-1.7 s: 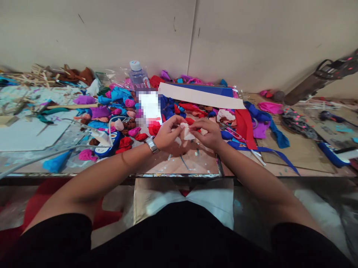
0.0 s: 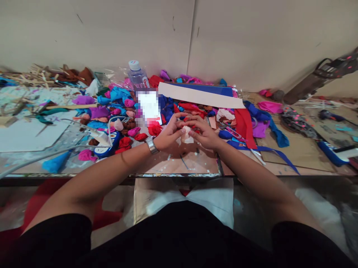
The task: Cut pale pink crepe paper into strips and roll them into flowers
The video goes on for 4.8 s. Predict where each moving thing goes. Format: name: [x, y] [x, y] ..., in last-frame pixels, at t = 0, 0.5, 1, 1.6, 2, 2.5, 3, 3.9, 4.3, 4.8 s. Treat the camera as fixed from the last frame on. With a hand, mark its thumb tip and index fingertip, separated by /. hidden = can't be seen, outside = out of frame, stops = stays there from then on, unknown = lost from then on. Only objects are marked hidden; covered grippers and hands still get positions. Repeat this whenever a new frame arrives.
pale pink crepe paper piece: [187, 134] [190, 121] [192, 120] [188, 127] [187, 129] [189, 127] stops
left hand: [188, 130]/[187, 116] [188, 126]/[182, 127] [189, 127]/[182, 127] [190, 133]/[190, 126] [188, 137]/[188, 135] [190, 132]/[189, 134] [190, 133]/[185, 138] [190, 131]/[187, 132] [190, 130]/[185, 134] [191, 132]/[185, 134]
right hand: [189, 133]/[183, 126] [194, 124]/[196, 116] [195, 122]/[197, 116] [188, 130]/[190, 124] [187, 132]/[189, 128] [189, 130]/[189, 125] [188, 131]/[189, 127] [186, 133]/[188, 131] stops

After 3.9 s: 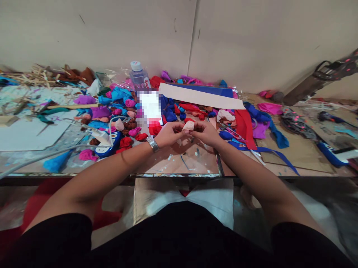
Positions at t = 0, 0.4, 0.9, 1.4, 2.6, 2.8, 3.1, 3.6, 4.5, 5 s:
left hand: [191, 132]/[188, 132] [191, 130]/[186, 134] [192, 132]/[186, 135] [191, 133]/[186, 136] [191, 132]/[186, 139] [190, 131]/[188, 136] [187, 127]/[185, 132] [189, 129]/[185, 132] [191, 131]/[186, 136] [191, 135]/[185, 139]
right hand: [187, 134]/[188, 131] [187, 135]/[189, 132] [186, 135]/[187, 131] [187, 131]/[189, 132] [188, 131]/[189, 134] [187, 131]/[191, 134] [190, 131]/[194, 123] [189, 132]/[188, 130] [188, 132]/[194, 126] [186, 137]/[185, 130]

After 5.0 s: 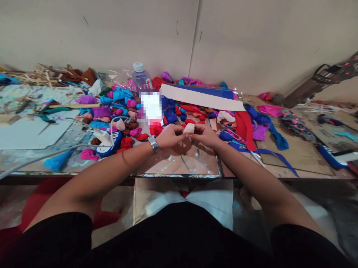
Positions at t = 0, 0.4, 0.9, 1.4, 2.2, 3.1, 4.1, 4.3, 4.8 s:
pale pink crepe paper piece: [189, 129] [190, 129] [189, 131] [189, 133] stops
right hand: [187, 137]/[186, 131] [188, 136]/[188, 127] [188, 133]/[191, 130] [187, 132]/[190, 133] [189, 130]/[191, 130] [190, 132]/[190, 132] [188, 131]/[190, 133] [187, 133]/[189, 133] [189, 130]/[190, 133]

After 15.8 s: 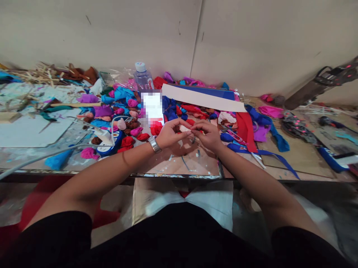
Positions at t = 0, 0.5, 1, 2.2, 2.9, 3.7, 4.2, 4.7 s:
pale pink crepe paper piece: [185, 130] [184, 130] [184, 128] [186, 129] [186, 129] [191, 126] [192, 129] [195, 128]
right hand: [191, 131]/[191, 131] [190, 132]/[190, 130] [190, 132]/[190, 128] [191, 129]/[191, 129] [189, 131]/[189, 132] [188, 132]/[191, 132] [190, 132]/[191, 127] [193, 130]/[195, 124]

